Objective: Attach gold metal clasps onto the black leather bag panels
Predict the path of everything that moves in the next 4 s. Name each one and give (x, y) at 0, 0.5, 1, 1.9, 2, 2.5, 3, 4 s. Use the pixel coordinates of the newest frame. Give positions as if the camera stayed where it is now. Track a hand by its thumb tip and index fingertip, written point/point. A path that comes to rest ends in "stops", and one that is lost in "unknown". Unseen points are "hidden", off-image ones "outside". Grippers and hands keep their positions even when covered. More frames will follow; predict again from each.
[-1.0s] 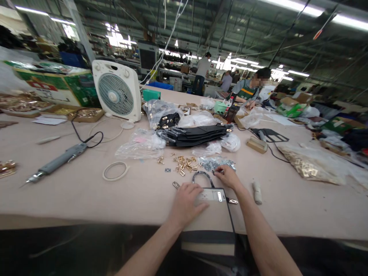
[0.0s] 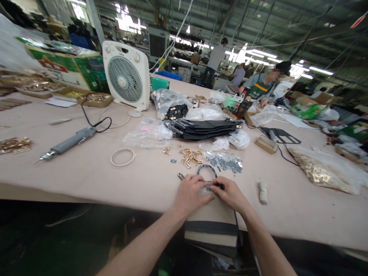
oblong silver backing plate: hidden hidden hidden (232, 170) (234, 171) (205, 186) (196, 185) (193, 189)
left hand: (212, 197)/(211, 184) (212, 196)/(212, 184) (211, 196)/(211, 183) (206, 201)/(202, 185) (202, 201)/(200, 185) (198, 196)/(196, 190) (199, 199)/(195, 188) (198, 198)/(195, 183)
right hand: (212, 187)/(210, 188) (216, 183)/(214, 182) (226, 164)/(223, 162) (233, 169)/(232, 169) (235, 172)/(233, 171) (208, 187)/(207, 184) (200, 186)/(199, 187) (209, 183)/(210, 176)

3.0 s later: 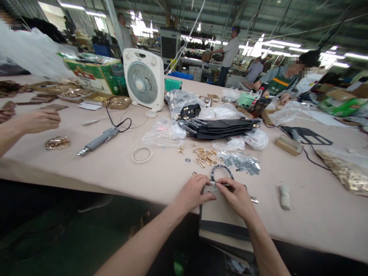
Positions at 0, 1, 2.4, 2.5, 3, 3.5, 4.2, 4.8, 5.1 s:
cloth-wrapped pressing tool: (285, 196) (285, 196) (258, 184) (256, 182) (250, 178) (249, 177) (247, 177) stops
left hand: (215, 198)/(212, 187) (214, 197)/(211, 182) (245, 206)/(248, 194) (245, 205)/(247, 194) (245, 203)/(245, 193) (244, 202)/(244, 192) (242, 201)/(243, 193) stops
right hand: (217, 185)/(215, 186) (226, 182)/(227, 175) (271, 168)/(264, 172) (268, 165)/(260, 171) (254, 161)/(252, 169) (252, 161)/(252, 168) (249, 162)/(251, 168) (248, 162)/(250, 169) (247, 168)/(248, 176)

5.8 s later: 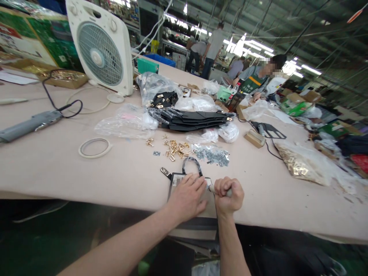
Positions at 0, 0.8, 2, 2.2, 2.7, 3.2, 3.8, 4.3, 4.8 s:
cloth-wrapped pressing tool: (221, 190) (223, 184) (224, 193) (212, 192) (205, 192) (198, 185) (207, 180) (196, 180) (198, 182)
left hand: (209, 201)/(208, 183) (209, 204)/(207, 183) (197, 195)/(198, 184) (197, 193)/(197, 186) (192, 187)/(195, 183) (190, 187)/(194, 184) (192, 191)/(190, 188) (192, 189)/(191, 187) (195, 195)/(192, 183)
right hand: (235, 183)/(228, 192) (235, 170)/(228, 179) (247, 181)/(236, 189) (233, 183)/(221, 193) (221, 184)/(212, 193) (209, 175)/(201, 184) (218, 160)/(212, 171) (204, 163)/(198, 175) (210, 168)/(204, 179)

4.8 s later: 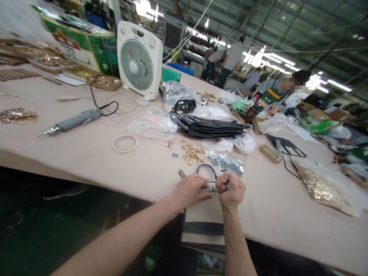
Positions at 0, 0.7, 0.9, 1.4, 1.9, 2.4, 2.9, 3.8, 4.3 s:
cloth-wrapped pressing tool: (219, 186) (226, 187) (219, 186) (215, 194) (216, 187) (214, 185) (212, 186) (216, 195) (206, 196)
left hand: (212, 199)/(210, 188) (212, 197)/(210, 188) (213, 197)/(210, 189) (214, 203)/(212, 188) (213, 201)/(210, 190) (212, 200)/(209, 188) (212, 199)/(208, 189) (201, 205)/(201, 187) (193, 188)/(200, 185)
right hand: (232, 175)/(225, 185) (232, 175)/(226, 186) (232, 175)/(226, 185) (234, 186)/(227, 195) (230, 176)/(224, 185) (221, 169)/(216, 179) (223, 173)/(218, 184) (231, 183)/(224, 193) (222, 188)/(215, 197)

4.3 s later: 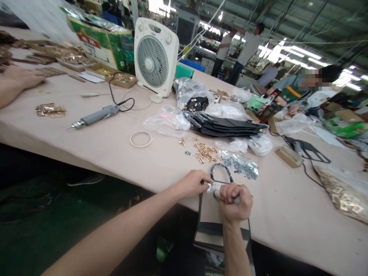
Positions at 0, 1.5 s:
cloth-wrapped pressing tool: (225, 196) (218, 183)
left hand: (209, 186)/(216, 185) (212, 198)/(214, 187)
right hand: (243, 190)/(235, 198) (233, 167)/(228, 175)

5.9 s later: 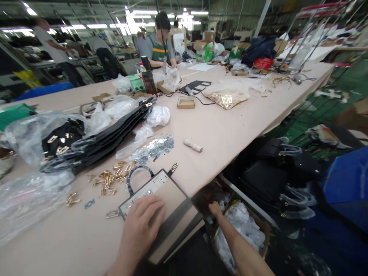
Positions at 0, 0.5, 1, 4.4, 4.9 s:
long beige tape strip: hidden hidden hidden (260, 247) outside
left hand: (162, 210)/(164, 204) (158, 202)/(163, 198) (158, 207)/(162, 202) (262, 238)/(260, 237) outside

